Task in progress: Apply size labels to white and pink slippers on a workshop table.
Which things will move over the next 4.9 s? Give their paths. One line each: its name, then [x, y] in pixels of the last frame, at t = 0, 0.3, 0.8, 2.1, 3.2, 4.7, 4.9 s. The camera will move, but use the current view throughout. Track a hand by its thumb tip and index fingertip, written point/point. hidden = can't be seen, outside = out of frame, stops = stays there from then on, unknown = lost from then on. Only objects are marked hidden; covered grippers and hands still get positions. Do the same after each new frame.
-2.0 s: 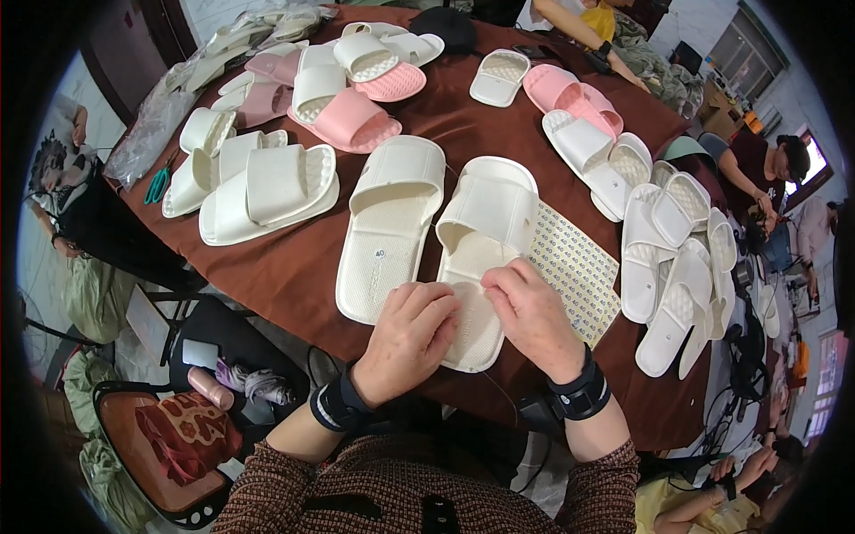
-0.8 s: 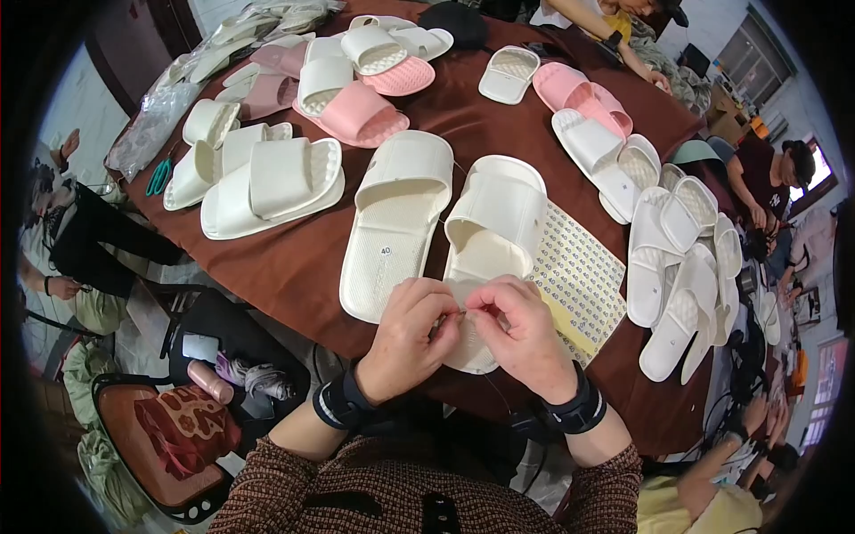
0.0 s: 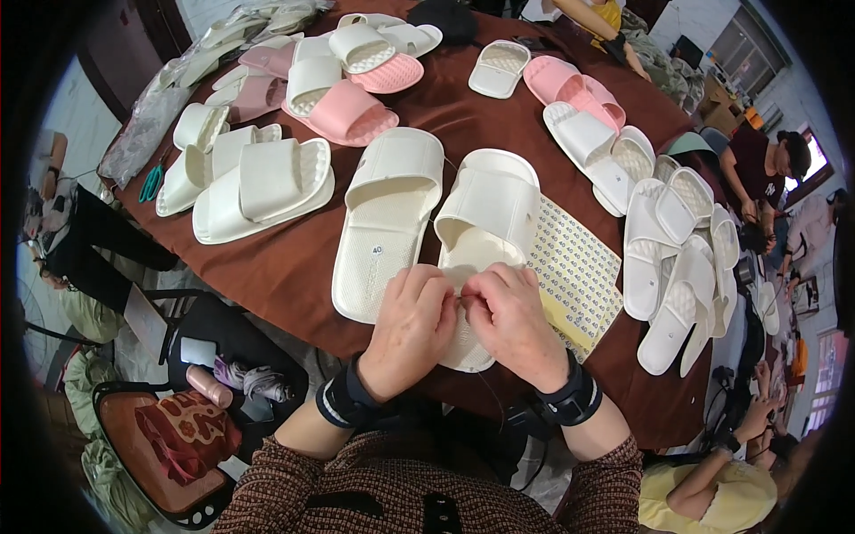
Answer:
white slipper with ribbed insole: [387, 223] [387, 223] [387, 223] [387, 223] [398, 223] [665, 195] [657, 192]
white slipper with ribbed insole: [484, 250] [484, 250] [484, 250] [482, 253] [485, 264] [722, 244] [720, 233]
left hand: [446, 303]/[450, 292] [442, 314]/[453, 296] [437, 325]/[452, 302] [366, 277]/[365, 252] [363, 264]/[355, 216] [649, 207]/[646, 185] [644, 208]/[641, 197]
right hand: [473, 299]/[473, 295] [469, 300]/[472, 296] [482, 309]/[469, 295] [482, 328]/[465, 302] [510, 227]/[503, 183] [714, 241]/[732, 214] [707, 251]/[722, 223]

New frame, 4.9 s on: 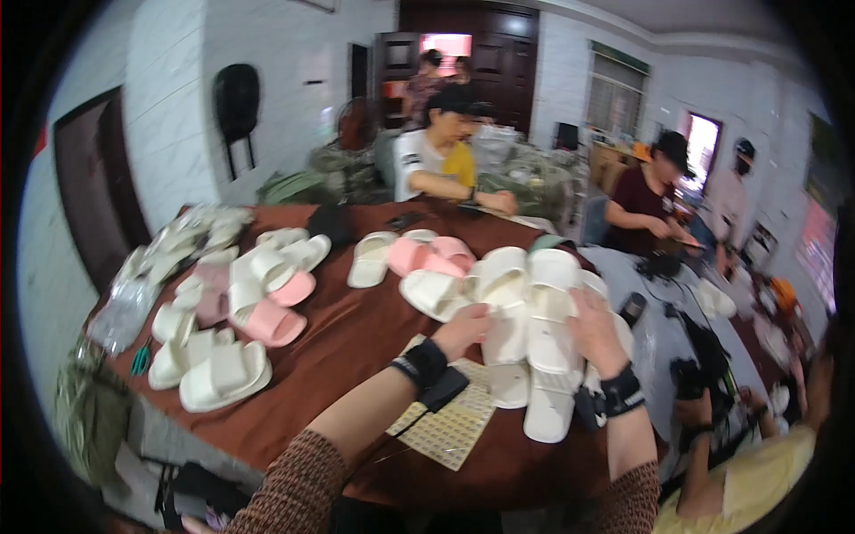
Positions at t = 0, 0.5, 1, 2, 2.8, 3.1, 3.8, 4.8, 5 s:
white slipper with ribbed insole: [505, 304] [455, 348] [461, 344] [471, 338] [538, 291] [525, 285] [524, 278] stops
white slipper with ribbed insole: [552, 307] [560, 274] stops
yellow size label sheets: [448, 417] [448, 417] [428, 408] stops
white slipper with quilted insole: [508, 380] [508, 380] [508, 380] [508, 380] [508, 380] [508, 380] [501, 372] [482, 335] [503, 334]
left hand: [495, 323]/[498, 314] [424, 343]/[427, 319] [400, 412]/[399, 388] [427, 446]/[430, 409] [428, 450]/[430, 412] [425, 450]/[427, 414] [426, 446]/[428, 414] stops
right hand: [569, 322]/[572, 292] [493, 386]/[485, 357] [474, 396]/[466, 361] [495, 353]/[493, 326] [552, 287]/[551, 273] [530, 285]/[529, 274] [508, 355]/[506, 326] [503, 322]/[515, 280] [519, 319]/[533, 281]

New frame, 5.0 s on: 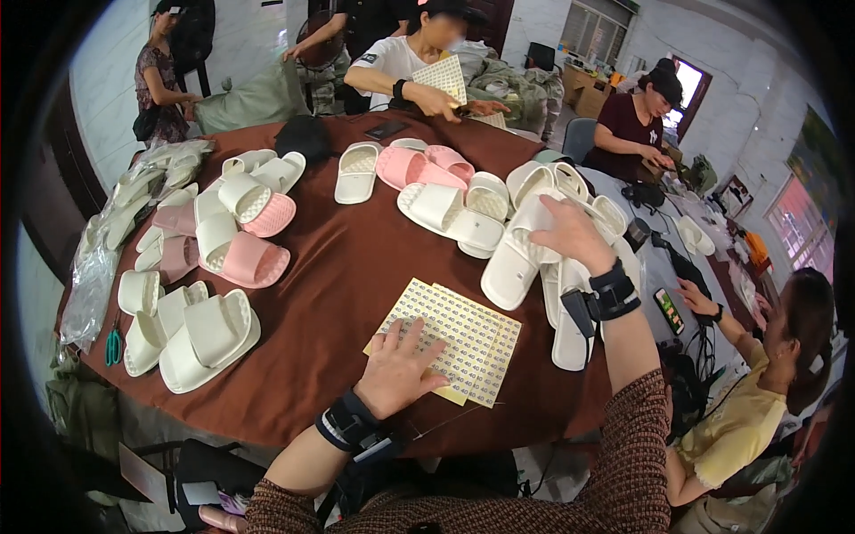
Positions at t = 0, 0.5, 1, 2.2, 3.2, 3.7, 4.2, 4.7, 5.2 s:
yellow size label sheets: [449, 342] [449, 342] [446, 343] [450, 360] stops
pink slipper: [247, 260] [247, 260] [247, 260] [250, 263] [372, 182] [421, 287] [414, 279] [410, 290] [410, 290]
pink slipper: [270, 214] [270, 214] [270, 214] [270, 214] [394, 242] [433, 244] stops
left hand: [443, 381]/[442, 344] [447, 377]/[442, 340] [432, 345]/[427, 320] [265, 262]/[237, 245] [364, 173]/[347, 152] [429, 313]/[420, 264] [417, 299]/[419, 254] [281, 315]/[265, 284] [224, 373]/[207, 351]
right hand: [531, 237]/[542, 196] [514, 251]/[511, 219] [468, 351]/[459, 327] [455, 355]/[454, 332] [453, 355]/[449, 331] [463, 349]/[453, 330] [484, 315]/[486, 316] [504, 316]/[503, 311] [425, 349]/[402, 327]

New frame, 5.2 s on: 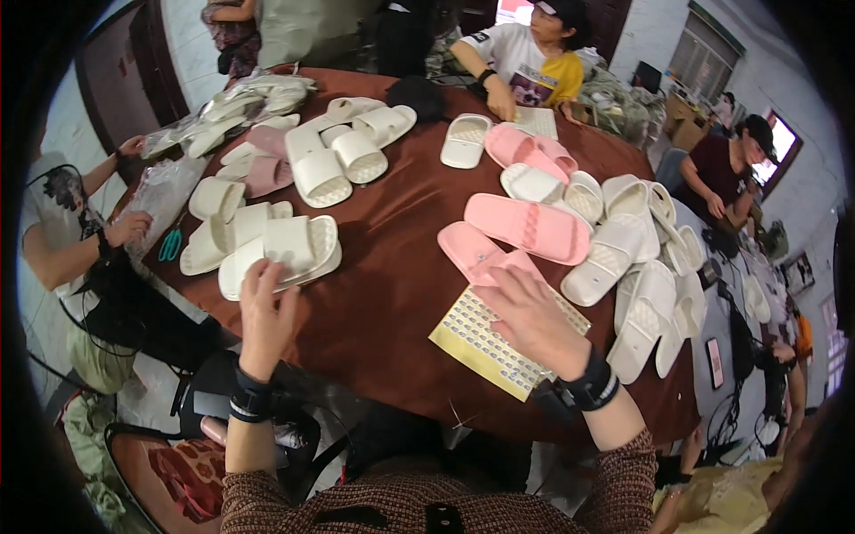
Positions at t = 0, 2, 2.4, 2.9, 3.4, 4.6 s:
white slipper with quilted insole: [256, 270] [271, 229] [311, 274] [405, 303] [414, 304] [418, 295]
white slipper with quilted insole: [291, 247] [312, 215] [366, 252] [474, 296] [479, 305] [482, 301]
left hand: [290, 289]/[280, 263] [245, 272]/[241, 241] [285, 274]/[300, 241] [354, 291]/[357, 257] [357, 287]/[370, 270] [357, 294]/[375, 286]
right hand: [503, 319]/[490, 291] [508, 356]/[510, 327] [508, 330]/[508, 292] [525, 318]/[520, 293] [522, 326]/[516, 301] [529, 322]/[520, 301]

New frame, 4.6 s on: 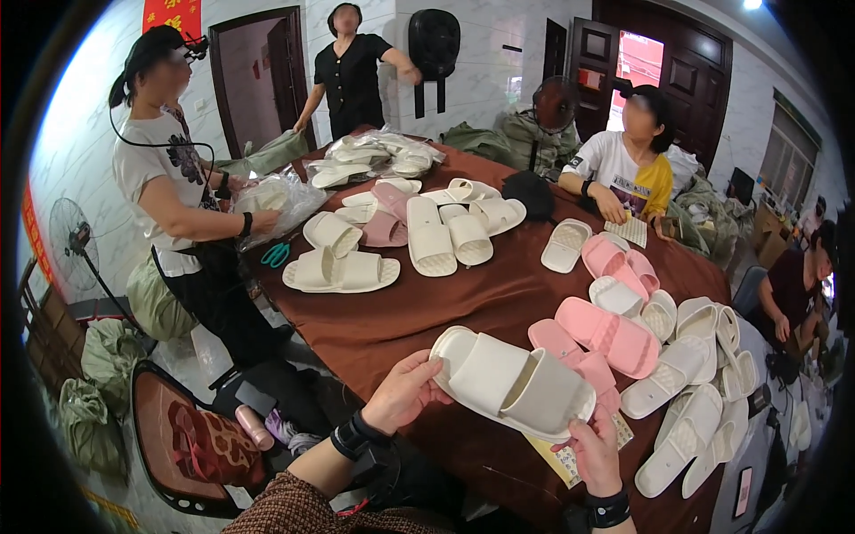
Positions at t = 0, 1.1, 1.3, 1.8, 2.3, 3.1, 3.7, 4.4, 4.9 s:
white slipper with quilted insole: [488, 375] [481, 370] [483, 370] [490, 369] [477, 372] [519, 362] [526, 370] [518, 388] [476, 388]
white slipper with quilted insole: [541, 394] [534, 393] [535, 393] [541, 391] [529, 395] [562, 387] [571, 387] [583, 411] [574, 424]
left hand: [437, 358]/[454, 357] [431, 350]/[446, 348] [430, 350]/[445, 350] [437, 352]/[452, 342] [426, 339]/[444, 337] [435, 324]/[459, 334] [475, 330]/[493, 315] [456, 348]/[482, 336] [450, 316]/[463, 325]
right hand: [575, 421]/[573, 401] [564, 423]/[560, 404] [562, 424]/[559, 409] [570, 418]/[566, 398] [561, 422]/[554, 405] [602, 433]/[608, 403] [602, 434]/[601, 413] [619, 432]/[616, 414] [650, 414]/[642, 411]

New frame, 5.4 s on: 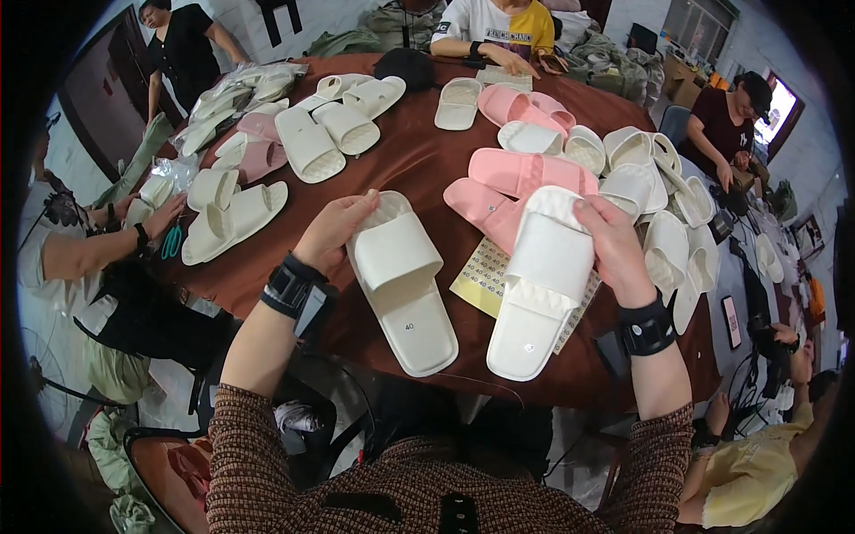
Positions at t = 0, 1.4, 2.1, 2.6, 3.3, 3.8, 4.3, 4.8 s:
white slipper with quilted insole: [541, 283] [464, 284] [465, 285] [471, 276] [458, 273] [459, 277] stops
left hand: [376, 190]/[389, 206] [476, 371]/[462, 316] [476, 375]/[465, 317] [480, 371]/[474, 313] [458, 366]/[440, 308] [468, 373]/[454, 317] [475, 374]/[464, 315] [475, 374]/[464, 316]
right hand: [580, 200]/[565, 204] [499, 330]/[491, 321] [501, 338]/[492, 328] [491, 338]/[485, 321] [456, 345]/[461, 319] [464, 356]/[463, 321] [490, 329]/[484, 319] [489, 331]/[481, 322]

